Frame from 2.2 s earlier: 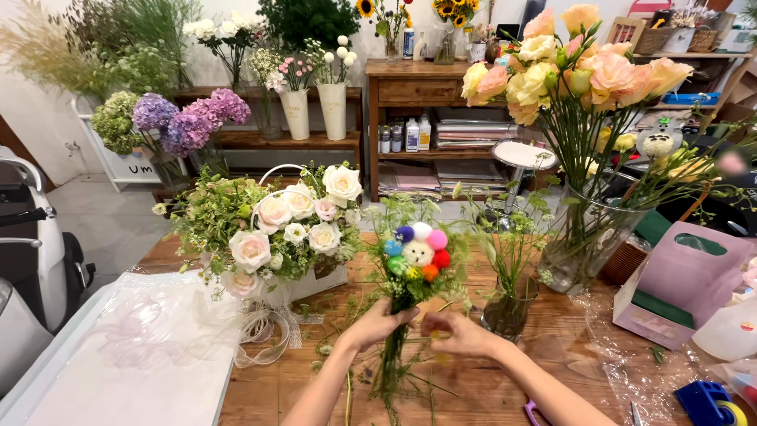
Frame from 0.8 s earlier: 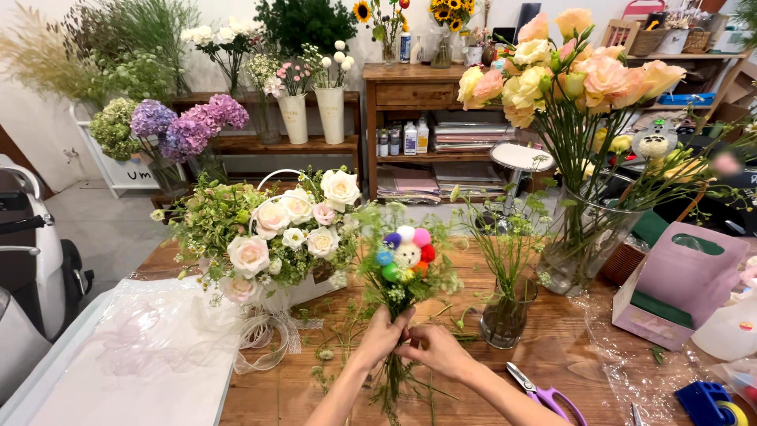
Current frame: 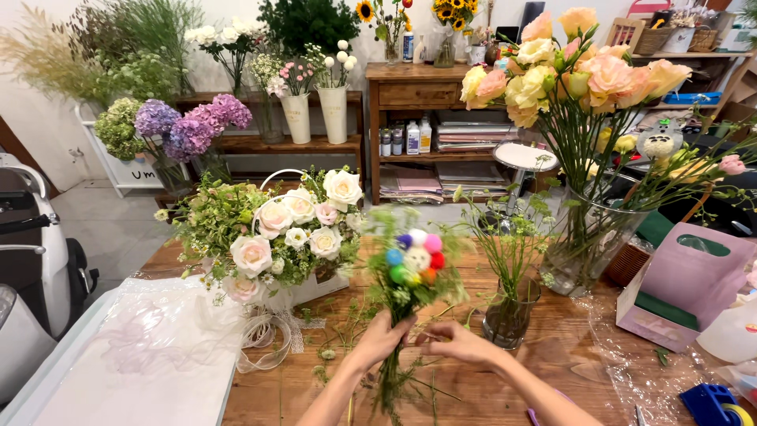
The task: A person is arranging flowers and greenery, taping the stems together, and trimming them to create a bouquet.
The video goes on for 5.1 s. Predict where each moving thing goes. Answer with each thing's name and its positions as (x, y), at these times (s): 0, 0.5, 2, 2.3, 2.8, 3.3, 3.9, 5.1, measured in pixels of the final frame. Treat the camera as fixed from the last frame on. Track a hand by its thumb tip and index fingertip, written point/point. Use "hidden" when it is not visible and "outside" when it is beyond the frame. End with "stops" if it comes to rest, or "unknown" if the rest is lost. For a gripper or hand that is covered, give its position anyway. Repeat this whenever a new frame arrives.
green bouquet with rainbow pom-pom flower: (407, 282) (461, 331) (425, 290) (422, 267) (441, 282) (427, 275) (427, 280) (445, 299)
yellow tape roll: hidden hidden (400, 332) (406, 332) (444, 326) (448, 317) (444, 325) (411, 314)
left hand: (416, 318)/(408, 329) (414, 354)/(423, 354) (396, 324)/(393, 291) (400, 312)/(398, 293) (427, 334)/(411, 294) (419, 318)/(409, 294) (426, 333)/(393, 305) (407, 313)/(402, 308)
right hand: (421, 349)/(412, 344) (458, 336)/(441, 330) (400, 329)/(392, 317) (408, 329)/(402, 315) (448, 318)/(448, 324) (458, 304)/(451, 300) (448, 313)/(437, 317) (410, 314)/(406, 312)

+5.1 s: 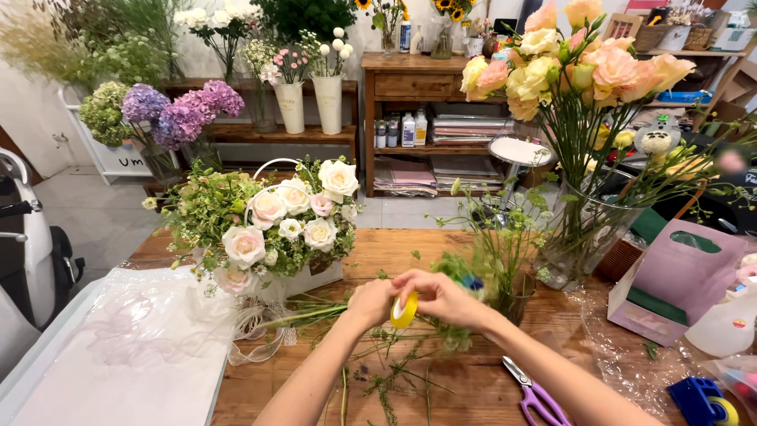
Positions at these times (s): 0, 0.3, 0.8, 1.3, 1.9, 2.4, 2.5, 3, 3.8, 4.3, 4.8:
green bouquet with rainbow pom-pom flower: (438, 293) (421, 280) (415, 268) (413, 268) (433, 254) (434, 268) (437, 270) (421, 292) (408, 305) (421, 320) (444, 338)
yellow tape roll: (403, 309) (404, 323) (428, 313) (436, 311) (456, 334) (446, 324) (447, 331) (422, 363) (391, 352) (380, 368) (418, 408)
purple-handled scissors: (531, 392) (531, 392) (531, 392) (531, 392) (531, 392) (531, 392) (531, 392) (531, 392) (503, 400) (473, 393) (474, 411)
left hand: (399, 307)/(394, 301) (396, 304)/(387, 298) (386, 291)/(380, 286) (384, 290)/(378, 290) (413, 297)/(398, 294) (432, 304)/(406, 314) (433, 308)/(404, 317) (420, 334)/(398, 346) (399, 339)/(384, 348) (402, 357)/(380, 357) (418, 376)/(402, 378)
right hand: (402, 309)/(399, 306) (403, 323)/(400, 320) (421, 286)/(408, 281) (418, 280)/(418, 292) (429, 312)/(439, 324) (421, 303)/(425, 315) (429, 310)/(436, 326) (428, 352)/(428, 344) (471, 405)/(468, 391) (421, 407)/(430, 355) outside/(447, 387)

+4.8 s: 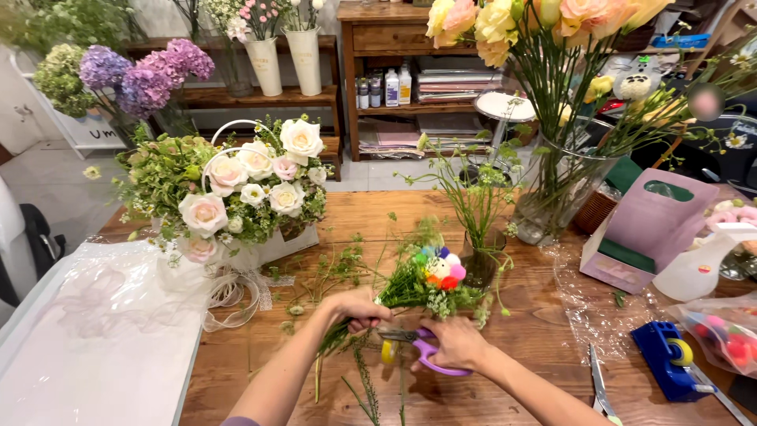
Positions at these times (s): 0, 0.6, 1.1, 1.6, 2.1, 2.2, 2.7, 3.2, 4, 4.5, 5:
green bouquet with rainbow pom-pom flower: (414, 286) (419, 291) (420, 290) (422, 293) (393, 250) (386, 245) (390, 235) (401, 233) (402, 306) (394, 266) (383, 221)
yellow tape roll: (388, 350) (394, 346) (391, 348) (398, 347) (396, 329) stops
purple-handled scissors: (426, 346) (435, 346) (423, 346) (428, 345) (475, 345) (475, 348) (467, 345) stops
left hand: (390, 323)/(374, 325) (399, 327)/(384, 330) (397, 329)/(384, 331) (400, 330)/(386, 330) (398, 287)/(368, 302) (391, 280)/(361, 297) (396, 271)/(368, 291) (391, 279)/(369, 288) (369, 303)/(369, 291) (369, 278)/(366, 279) (365, 257)/(359, 262)
right hand: (410, 369)/(421, 333) (422, 370)/(431, 326) (409, 366)/(424, 337) (412, 364)/(428, 332) (470, 363)/(474, 327) (465, 345)/(477, 332) (389, 288)/(380, 280) (394, 285)/(392, 283) (394, 279)/(396, 278) (374, 273)/(373, 276) (360, 260)/(378, 252)

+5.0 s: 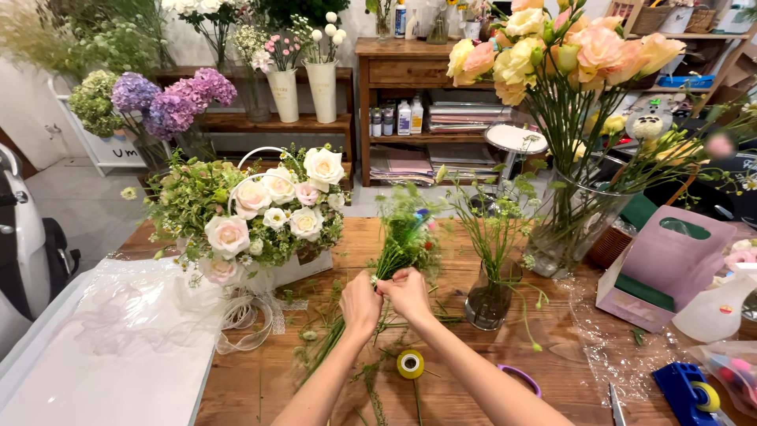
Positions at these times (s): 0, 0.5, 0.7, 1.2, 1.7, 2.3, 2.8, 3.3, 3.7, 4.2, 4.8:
green bouquet with rainbow pom-pom flower: (396, 251) (378, 245) (383, 248) (410, 264) (424, 244) (424, 232) (437, 214) (437, 220) (445, 211) (452, 219) (457, 227)
left hand: (377, 287)/(371, 292) (397, 305)/(401, 287) (407, 302)/(411, 292) (410, 289)/(400, 267) (419, 262)/(401, 262) (400, 249)/(401, 253) (392, 311)/(394, 302) (393, 331)/(399, 318) (404, 321)/(410, 321) (392, 309)/(393, 313) (388, 312)/(386, 319)
right hand: (372, 290)/(390, 283) (375, 284)/(383, 281) (386, 293)/(384, 284) (405, 302)/(404, 296) (411, 282)/(417, 289) (415, 271)/(413, 264) (421, 247)/(416, 238) (421, 256)/(418, 246) (423, 246)/(417, 241) (425, 234)/(423, 247) (423, 245)/(421, 258)

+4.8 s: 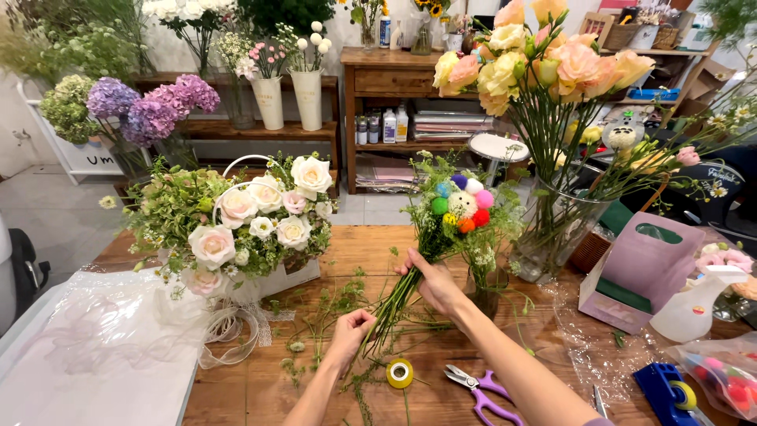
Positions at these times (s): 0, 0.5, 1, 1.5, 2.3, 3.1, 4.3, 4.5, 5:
green bouquet with rainbow pom-pom flower: (444, 233) (447, 234) (447, 235) (449, 238) (452, 238) (438, 247) (439, 249) (439, 257) (425, 266)
left hand: (376, 319)/(374, 326) (376, 321)/(374, 327) (377, 322)/(374, 328) (378, 320)/(375, 326) (379, 321)/(376, 326) (406, 245)/(400, 236) (395, 231)/(393, 237) (390, 241)/(388, 244) (352, 212)/(365, 233)
right hand: (410, 252)/(409, 264) (411, 255)/(409, 268) (410, 257)/(409, 272) (413, 258)/(412, 272) (414, 260)/(412, 275) (407, 282)/(399, 286) (398, 283)/(405, 282) (424, 274)/(416, 286) (415, 296)/(408, 289)

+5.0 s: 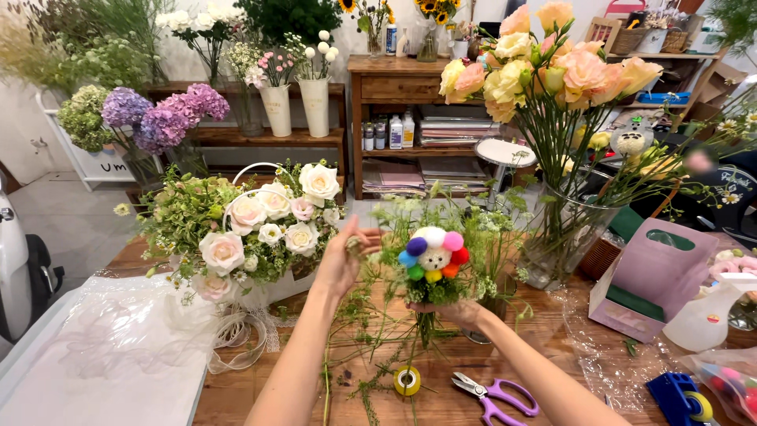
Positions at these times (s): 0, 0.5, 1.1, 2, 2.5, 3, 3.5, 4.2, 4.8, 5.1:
green bouquet with rainbow pom-pom flower: (431, 270) (423, 266) (431, 250) (395, 235) (310, 238) (196, 240) (233, 243) (306, 242) (329, 247) (344, 249)
small glass vase of green sprigs: (485, 317) (485, 317) (485, 317) (485, 317) (485, 317) (485, 317) (485, 317) (485, 317) (485, 317) (539, 309)
loose green stem trimmings: (356, 312) (356, 312) (356, 312) (356, 312) (356, 312) (356, 312) (304, 305) (434, 300) (448, 288) (488, 294)
left hand: (358, 216)/(371, 237) (364, 240)/(365, 228) (388, 233)/(380, 228) (418, 278)/(409, 280) (361, 267)/(353, 279) (241, 268)/(239, 293) (261, 274)/(263, 297) (322, 277)/(319, 298) (348, 284)/(344, 305) (361, 285)/(357, 306)
right hand: (420, 300)/(413, 293) (424, 290)/(411, 281) (408, 293)/(409, 293) (383, 305)/(394, 281) (346, 310)/(353, 263) (249, 418)/(230, 389) (303, 387)/(302, 367) (441, 345)/(434, 334) (436, 352)/(434, 336) (477, 350)/(473, 334)

